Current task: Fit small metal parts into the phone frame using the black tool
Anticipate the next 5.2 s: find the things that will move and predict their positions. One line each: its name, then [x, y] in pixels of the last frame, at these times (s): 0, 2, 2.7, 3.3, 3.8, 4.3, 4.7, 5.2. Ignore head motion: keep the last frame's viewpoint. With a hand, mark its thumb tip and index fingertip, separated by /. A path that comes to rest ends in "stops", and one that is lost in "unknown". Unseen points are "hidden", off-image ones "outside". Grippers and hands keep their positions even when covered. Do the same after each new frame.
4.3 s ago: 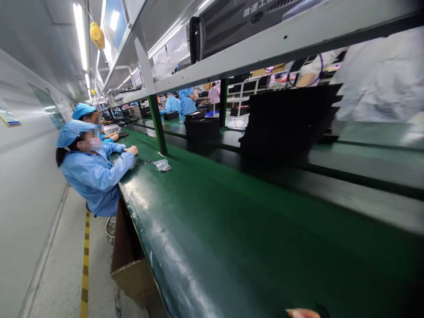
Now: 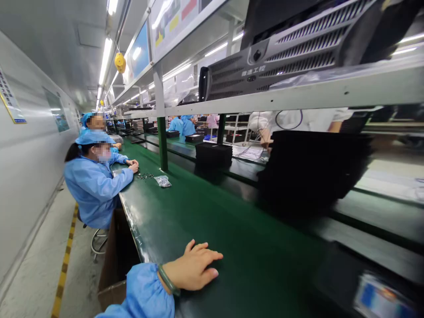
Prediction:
left hand: [216, 272]/[223, 253] outside/[242, 280] [202, 229]/[206, 234] outside outside outside outside outside

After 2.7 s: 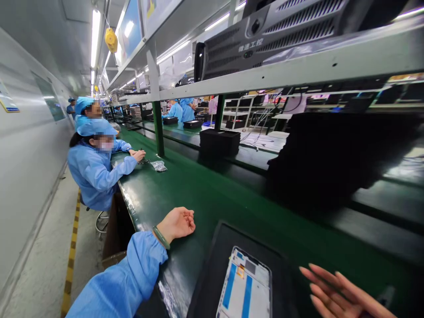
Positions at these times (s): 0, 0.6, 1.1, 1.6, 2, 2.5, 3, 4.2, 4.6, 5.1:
black foam tray with phone frame: [245, 284] [240, 312] [242, 312] [250, 313] stops
left hand: [192, 205]/[196, 210] outside outside outside outside outside outside outside outside outside

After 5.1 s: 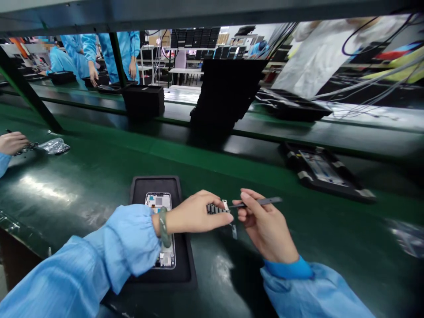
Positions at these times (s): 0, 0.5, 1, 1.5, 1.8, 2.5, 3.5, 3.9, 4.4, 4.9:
black foam tray with phone frame: [161, 230] [161, 230] [161, 230] [155, 237] [144, 244] stops
black tweezers: [256, 203] [204, 191] [196, 190] [181, 188] [171, 195] [170, 200] [170, 201] [169, 203] [171, 193] [166, 200]
small metal part: [225, 205] [173, 199] [170, 200] [158, 195] [151, 204] [149, 210] [149, 210] [148, 211] hidden hidden
left hand: [228, 218]/[225, 212] [173, 204]/[171, 206] [162, 207]/[164, 198] [150, 231]/[151, 208] [149, 247]/[150, 219] [149, 246]/[150, 225] [149, 245]/[150, 223] [156, 234]/[154, 215] stops
right hand: [240, 194]/[242, 191] [189, 185]/[193, 180] [180, 185]/[185, 182] [169, 186]/[172, 186] [159, 195]/[163, 194] [155, 199]/[161, 201] [155, 200]/[159, 202] [156, 202]/[157, 203] [156, 193]/[160, 192] [154, 199]/[155, 201]

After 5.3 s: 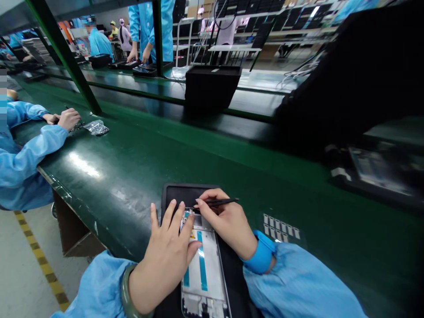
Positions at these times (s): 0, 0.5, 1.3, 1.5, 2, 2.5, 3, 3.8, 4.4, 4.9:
black tweezers: [216, 203] [213, 205] [207, 212] [216, 204] [213, 205] [214, 199] [212, 202] [215, 202] [209, 204] [212, 205]
right hand: [199, 200]/[199, 201] [199, 201]/[197, 200] [196, 206]/[191, 206] [200, 200]/[200, 195] [197, 203]/[195, 201] [198, 197]/[198, 194] [199, 199]/[195, 196] [201, 199]/[199, 194] [196, 202]/[192, 198] [197, 204]/[192, 200]

